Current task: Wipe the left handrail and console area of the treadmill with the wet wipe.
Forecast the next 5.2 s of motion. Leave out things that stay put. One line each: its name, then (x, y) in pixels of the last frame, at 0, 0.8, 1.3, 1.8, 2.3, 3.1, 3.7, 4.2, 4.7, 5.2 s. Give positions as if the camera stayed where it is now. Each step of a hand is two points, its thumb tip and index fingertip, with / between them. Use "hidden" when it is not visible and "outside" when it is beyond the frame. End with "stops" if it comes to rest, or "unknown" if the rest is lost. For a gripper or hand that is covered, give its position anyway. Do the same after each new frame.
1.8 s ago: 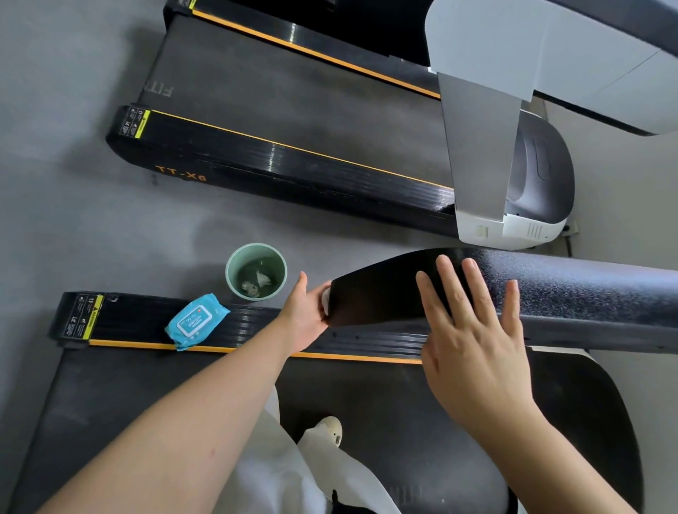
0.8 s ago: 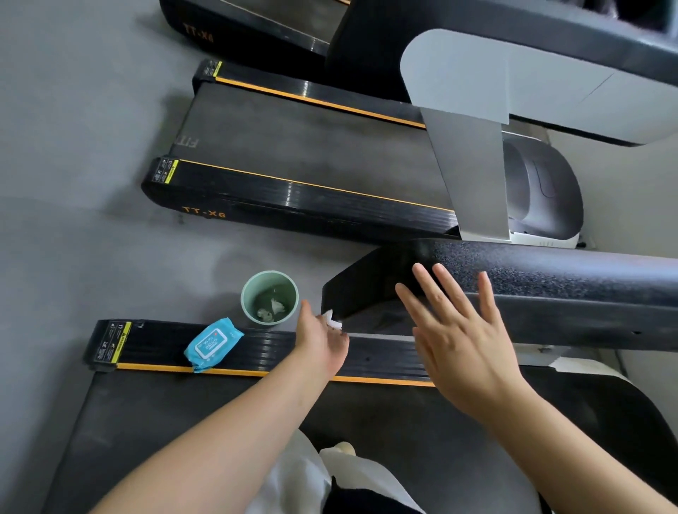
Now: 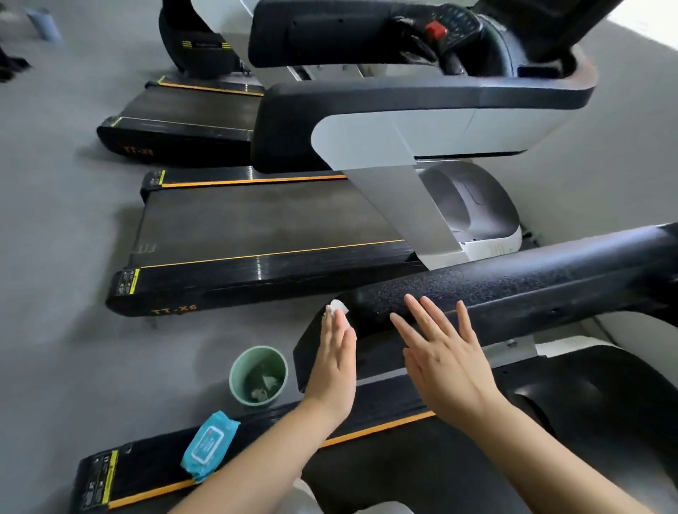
white wet wipe: (337, 307) (425, 296) (552, 277) (671, 266) outside outside (672, 295) outside (659, 282) (630, 282)
left hand: (347, 323)/(331, 299) (419, 323)/(440, 286) (545, 301)/(561, 267) (646, 296)/outside (676, 272)/outside (648, 281)/outside (647, 287)/outside (627, 282)/(660, 254) (586, 302)/(642, 257) (552, 290)/(631, 259)
right hand: (412, 349)/(403, 323) (453, 344)/(455, 319) (575, 344)/(571, 312) outside outside (665, 267)/outside (655, 284)/(674, 291) (672, 262)/outside (623, 287)/(647, 280) (588, 284)/(625, 280)

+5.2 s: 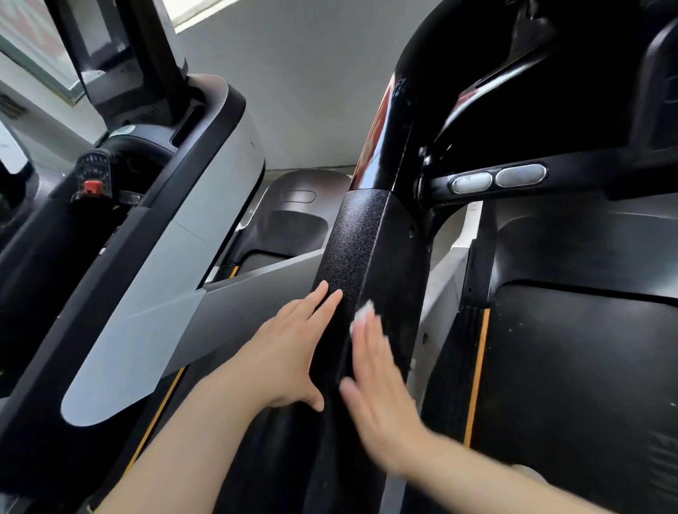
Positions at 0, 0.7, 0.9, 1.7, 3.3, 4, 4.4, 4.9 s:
white wet wipe: (362, 315) (365, 310) (399, 267) (411, 232) (428, 259) (428, 292) (423, 285) (414, 288)
left hand: (330, 404)/(344, 280) (326, 403)/(341, 281) (328, 405)/(342, 281) (367, 315)/(360, 255) (364, 287)/(359, 260) (361, 301)/(358, 261) (363, 307)/(360, 265) (356, 333)/(348, 291)
right hand: (335, 377)/(358, 316) (336, 355)/(362, 301) (381, 286)/(402, 256) (395, 249)/(413, 222) (426, 263)/(424, 260) (424, 293)/(417, 294) (420, 285)/(418, 284) (402, 305)/(414, 276)

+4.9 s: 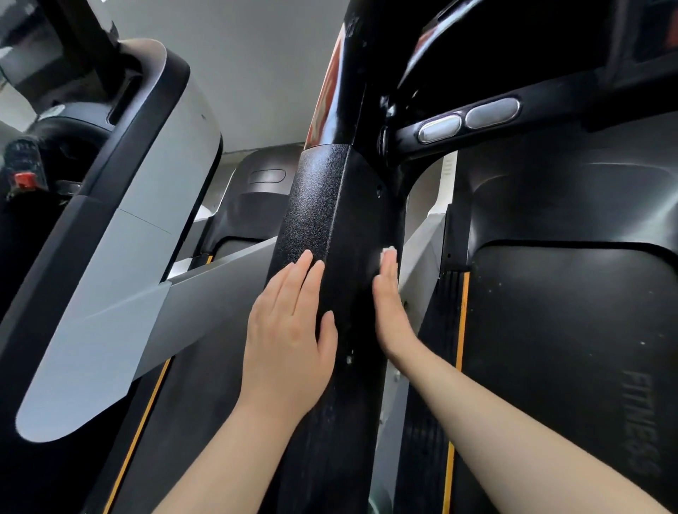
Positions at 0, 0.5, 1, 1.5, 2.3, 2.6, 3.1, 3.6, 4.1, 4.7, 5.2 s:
white wet wipe: (388, 253) (362, 245) (359, 217) (340, 292) (351, 297) (364, 305) (381, 295) (389, 293) (390, 289) (393, 332) (394, 335)
left hand: (323, 307)/(313, 261) (309, 309)/(312, 262) (310, 307)/(314, 261) (309, 301)/(315, 259) (304, 301)/(314, 264) (305, 300)/(313, 262) (306, 301)/(314, 262) (307, 303)/(314, 261) stops
right hand: (375, 272)/(387, 241) (351, 283)/(356, 239) (345, 255)/(362, 216) (325, 351)/(337, 294) (330, 358)/(350, 301) (341, 344)/(369, 300) (367, 318)/(389, 288) (379, 301)/(396, 282) (388, 295)/(390, 287) (392, 336)/(388, 333) (392, 337)/(391, 326)

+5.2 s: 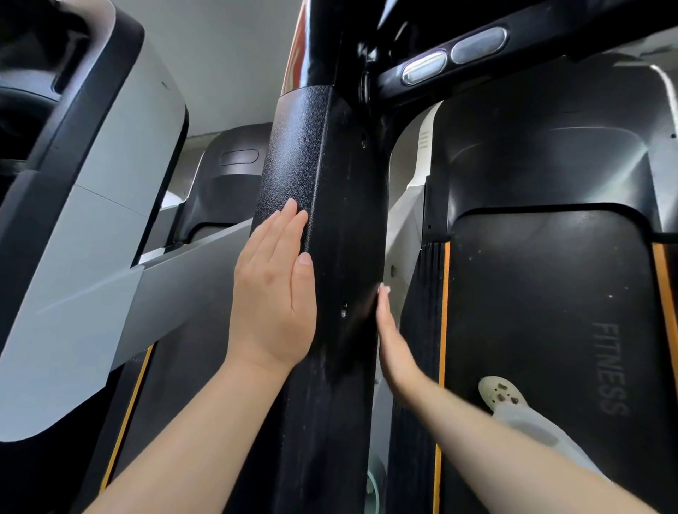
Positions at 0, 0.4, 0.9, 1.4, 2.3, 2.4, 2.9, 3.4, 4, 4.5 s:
white wet wipe: (386, 289) (387, 249) (382, 297) (385, 288) (334, 256) (326, 267) (318, 368) (292, 438) (289, 427) (300, 432)
left hand: (297, 249)/(299, 209) (298, 248)/(301, 209) (298, 249)/(300, 208) (297, 248)/(300, 208) (294, 244)/(301, 209) (290, 242)/(298, 208) (253, 325)/(266, 276) (241, 383)/(256, 335) (242, 385)/(257, 332) (244, 393)/(260, 334)
right hand: (384, 289)/(381, 283) (388, 245)/(377, 254) (382, 309)/(362, 313) (387, 282)/(390, 281) (324, 317)/(335, 259) (323, 323)/(332, 265) (312, 449)/(317, 373) outside/(287, 446) outside/(290, 425) (281, 513)/(302, 416)

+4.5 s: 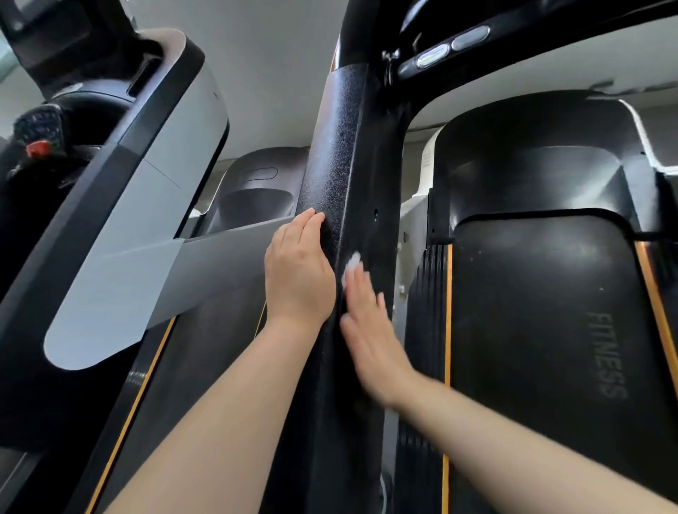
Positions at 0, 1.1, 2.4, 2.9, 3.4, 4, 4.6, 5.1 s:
white wet wipe: (352, 265) (386, 228) (394, 279) (397, 278) (390, 345) (399, 292) (393, 277) (346, 314)
right hand: (340, 312)/(350, 265) (374, 249)/(387, 225) (388, 289)/(395, 271) (395, 281)/(397, 270) (387, 356)/(390, 336) (402, 303)/(394, 296) (392, 275)/(391, 274) (342, 371)/(346, 311)

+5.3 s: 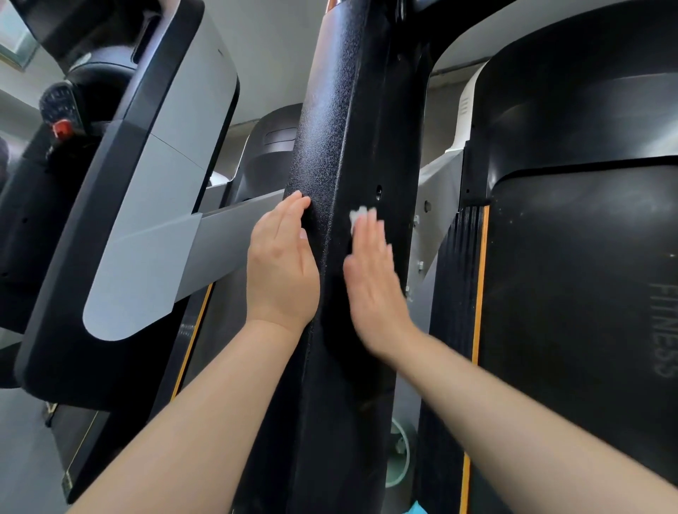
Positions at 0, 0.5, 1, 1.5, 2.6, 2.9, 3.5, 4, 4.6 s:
white wet wipe: (358, 217) (323, 382) (302, 445) (310, 471) (365, 409) (382, 317) (389, 322) (397, 331) (395, 384)
left hand: (296, 228)/(301, 196) (298, 230)/(305, 198) (263, 377)/(283, 340) (266, 395)/(289, 351) (268, 397)/(286, 350) stops
right hand: (348, 252)/(366, 211) (308, 458)/(323, 378) outside/(301, 438) outside/(307, 462) (342, 454)/(365, 401) (382, 336)/(392, 303) (390, 335)/(398, 307) (396, 341)/(397, 324) (390, 390)/(385, 366)

